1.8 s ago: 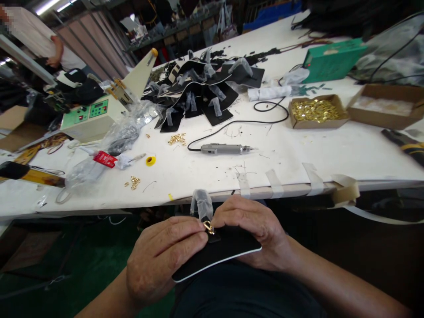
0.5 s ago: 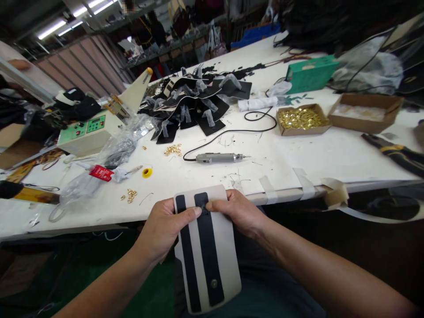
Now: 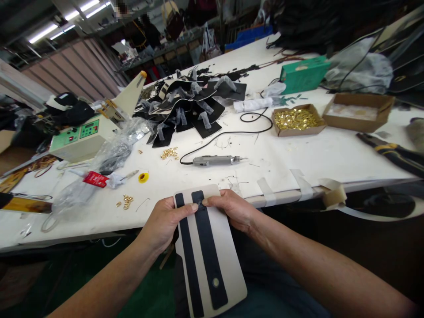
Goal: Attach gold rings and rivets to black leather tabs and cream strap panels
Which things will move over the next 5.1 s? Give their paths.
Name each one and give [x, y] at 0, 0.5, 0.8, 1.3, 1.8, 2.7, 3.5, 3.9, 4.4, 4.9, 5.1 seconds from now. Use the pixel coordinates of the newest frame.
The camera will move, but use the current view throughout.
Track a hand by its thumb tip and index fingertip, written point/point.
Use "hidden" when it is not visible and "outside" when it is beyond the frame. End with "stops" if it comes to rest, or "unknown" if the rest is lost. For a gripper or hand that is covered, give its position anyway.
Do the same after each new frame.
black and cream leather panel with wrapped handle: [209, 251] [201, 227] [202, 220] [198, 215] [199, 213] [193, 214] [199, 204] [195, 209] [188, 215] [193, 215] [196, 215]
left hand: [201, 205]/[199, 202] [198, 194]/[198, 193] [197, 187]/[196, 186] [196, 186]/[195, 184] [197, 184]/[193, 186] [194, 188]/[196, 181] [198, 191]/[201, 188] [198, 191]/[200, 187] [196, 189]/[199, 185] stops
right hand: [203, 204]/[200, 202] [200, 192]/[201, 194] [199, 186]/[202, 186] [199, 184]/[203, 185] [200, 186]/[203, 186] [199, 187]/[203, 187] [273, 158]/[272, 157] [297, 148]/[296, 149] [292, 143]/[297, 149] [283, 143]/[294, 147] [281, 144]/[290, 149]

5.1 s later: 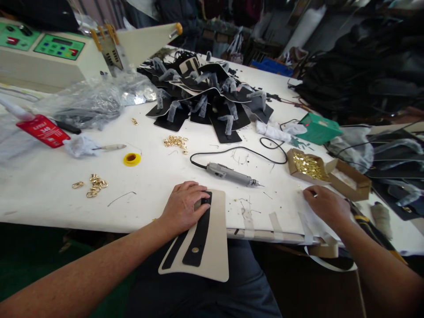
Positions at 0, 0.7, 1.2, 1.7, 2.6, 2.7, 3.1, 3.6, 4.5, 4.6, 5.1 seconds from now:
grey electric screwdriver: [231, 175] [231, 175] [231, 175] [231, 175] [231, 175] [231, 175] [224, 173] [249, 159] [230, 169] [230, 169] [229, 172]
right hand: [304, 187]/[303, 192] [209, 199]/[210, 203] [208, 199]/[208, 203] [208, 199]/[210, 204] [210, 200]/[211, 205] [211, 199]/[211, 204] [229, 180]/[230, 171] [229, 162]/[227, 169] [202, 181]/[206, 183] [201, 181]/[205, 184] [196, 185]/[201, 186]

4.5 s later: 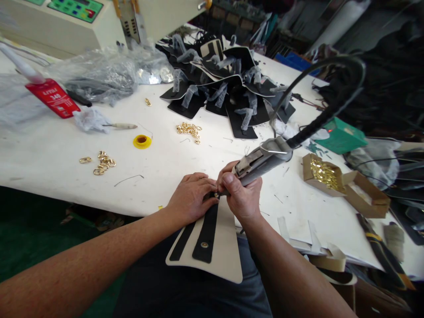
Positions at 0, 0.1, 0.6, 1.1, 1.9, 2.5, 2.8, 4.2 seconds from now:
black and cream leather panel with wrapped handle: [208, 239] [208, 240] [208, 239] [208, 239] [211, 240] [210, 233] [208, 227] [255, 296]
grey electric screwdriver: [255, 164] [255, 164] [253, 168] [251, 170] [252, 169] [252, 169] [264, 160] [252, 175]
left hand: [216, 199]/[219, 190] [217, 198]/[219, 189] [216, 197]/[218, 191] [216, 197]/[218, 192] [217, 196]/[219, 190] [217, 199]/[218, 192] [218, 201]/[221, 187] [230, 259]/[241, 275]
right hand: [223, 173]/[223, 176] [222, 174]/[222, 177] [215, 178]/[218, 179] [216, 181]/[218, 181] unknown

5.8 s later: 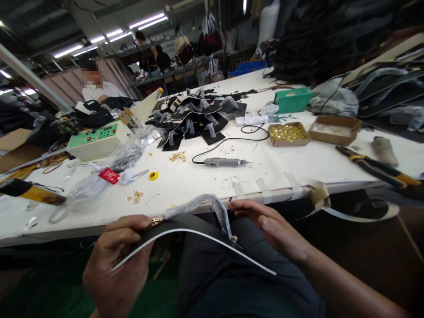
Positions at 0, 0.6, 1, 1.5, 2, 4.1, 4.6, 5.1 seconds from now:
black and cream leather panel with wrapped handle: [192, 232] [186, 215] [193, 205] [182, 203] [188, 213] hidden hidden hidden
right hand: [256, 219]/[232, 205] [234, 199]/[227, 197] [216, 204]/[216, 198] [203, 210]/[203, 205] [203, 221]/[198, 220] unknown

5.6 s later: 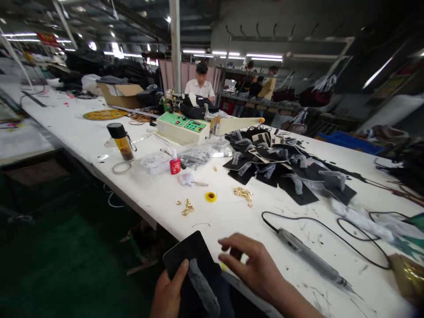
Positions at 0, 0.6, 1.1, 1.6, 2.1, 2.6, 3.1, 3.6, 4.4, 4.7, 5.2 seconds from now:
black and cream leather panel with wrapped handle: [195, 274] [183, 293] [182, 307] outside outside outside outside [258, 305] outside outside [250, 299]
small gold ring fitting: hidden [187, 207] [200, 261] outside outside outside [302, 304] [304, 292] [308, 300] [308, 300] outside
left hand: [190, 258]/[189, 255] [175, 274]/[179, 271] [179, 279]/[179, 272] outside/[206, 315] outside/[227, 316] outside/[238, 317] outside outside outside outside outside
right hand: [217, 258]/[213, 246] [189, 207]/[191, 209] [201, 263]/[200, 256] outside outside outside [309, 311]/[303, 301] [315, 297]/[305, 287] [318, 307]/[305, 295] [317, 306]/[307, 296] outside

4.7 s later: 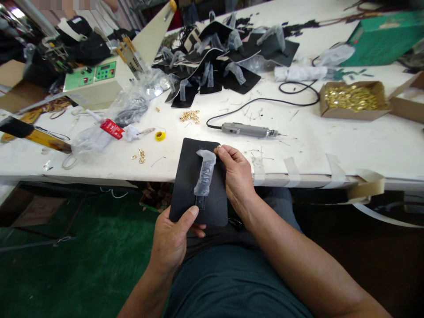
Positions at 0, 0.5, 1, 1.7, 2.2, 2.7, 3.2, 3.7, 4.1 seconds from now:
black and cream leather panel with wrapped handle: [201, 183] [191, 176] [187, 174] [192, 168] [198, 172] [202, 169] [203, 172] [205, 172] [218, 177]
small gold ring fitting: [217, 149] [204, 193] [200, 196] [203, 198] [208, 201] [209, 202] [208, 202] [211, 204] hidden
left hand: [198, 206]/[197, 209] [191, 202]/[192, 202] [192, 203]/[192, 202] [193, 208]/[193, 201] [193, 208]/[190, 194] [196, 210]/[199, 202] [200, 214]/[204, 207] [202, 220]/[208, 207] [195, 223]/[207, 208]
right hand: [219, 147]/[221, 148] [209, 194]/[208, 193] [201, 198]/[203, 198] [205, 199]/[202, 202] [209, 203]/[208, 206] [211, 203]/[208, 208] [208, 203]/[205, 208] [209, 206]/[208, 210] [227, 218]/[206, 216]

